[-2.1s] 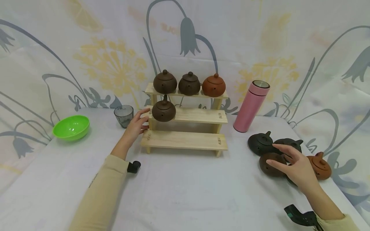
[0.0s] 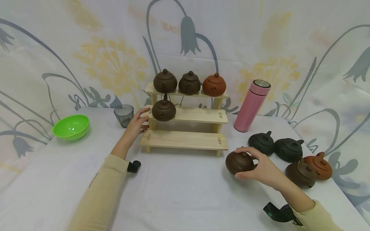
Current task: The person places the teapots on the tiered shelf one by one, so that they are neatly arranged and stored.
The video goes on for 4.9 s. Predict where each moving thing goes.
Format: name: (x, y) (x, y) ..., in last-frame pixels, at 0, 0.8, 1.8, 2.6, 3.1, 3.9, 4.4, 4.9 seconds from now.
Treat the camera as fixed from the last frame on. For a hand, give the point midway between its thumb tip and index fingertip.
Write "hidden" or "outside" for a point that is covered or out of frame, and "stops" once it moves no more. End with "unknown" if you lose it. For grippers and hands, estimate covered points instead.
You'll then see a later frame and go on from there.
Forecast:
brown clay teapot: (239, 163) (210, 128) (191, 111) (188, 110) stops
dark green clay teapot: (261, 143) (261, 143) (261, 143) (261, 143) (261, 143) (261, 143) (260, 144) (248, 144)
right hand: (236, 162) (206, 128) (190, 108) (199, 112) (225, 121) (257, 132) (257, 136) (248, 143)

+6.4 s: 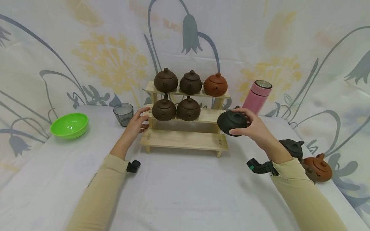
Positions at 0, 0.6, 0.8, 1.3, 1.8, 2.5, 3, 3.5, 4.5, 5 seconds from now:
dark green clay teapot: (232, 123) (216, 117) (214, 114) stops
dark green clay teapot: (293, 148) (293, 148) (293, 148) (293, 148) (293, 148) (293, 148) (293, 148) (287, 151) (247, 151) (240, 146)
right hand: (232, 121) (216, 116) (216, 114) (216, 110) (234, 115) (268, 125) (282, 127) (276, 134) (244, 147) (238, 141)

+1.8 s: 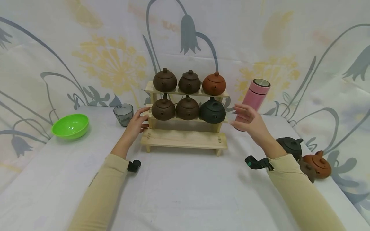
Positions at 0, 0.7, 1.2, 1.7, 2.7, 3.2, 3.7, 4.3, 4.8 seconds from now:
dark green clay teapot: (290, 148) (290, 148) (290, 148) (283, 148) (245, 149) (238, 144) (211, 145) (186, 142) (172, 140)
right hand: (233, 113) (266, 123) (281, 126) (275, 132) (243, 146) (237, 139) (208, 142) (182, 141) (169, 139)

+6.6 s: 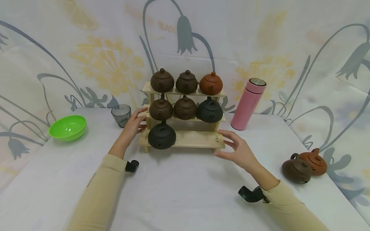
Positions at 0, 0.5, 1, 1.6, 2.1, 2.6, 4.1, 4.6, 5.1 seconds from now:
brown clay teapot: (297, 171) (297, 171) (297, 171) (297, 171) (287, 170) (255, 162) (189, 136) (188, 137) (187, 137)
right hand: (217, 142) (245, 142) (273, 145) (291, 157) (279, 160) (252, 154) (187, 130) (189, 134) (190, 135)

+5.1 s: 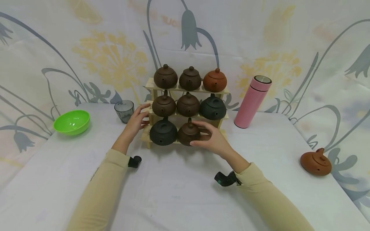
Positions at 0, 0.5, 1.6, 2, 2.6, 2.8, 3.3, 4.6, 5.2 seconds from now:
red-orange clay teapot: (316, 162) (316, 162) (316, 162) (316, 162) (316, 162) (316, 162) (314, 162) (245, 146) (218, 141)
right hand: (193, 132) (211, 136) (273, 143) (295, 148) (330, 154) (331, 158) (316, 153) (247, 142) (220, 139)

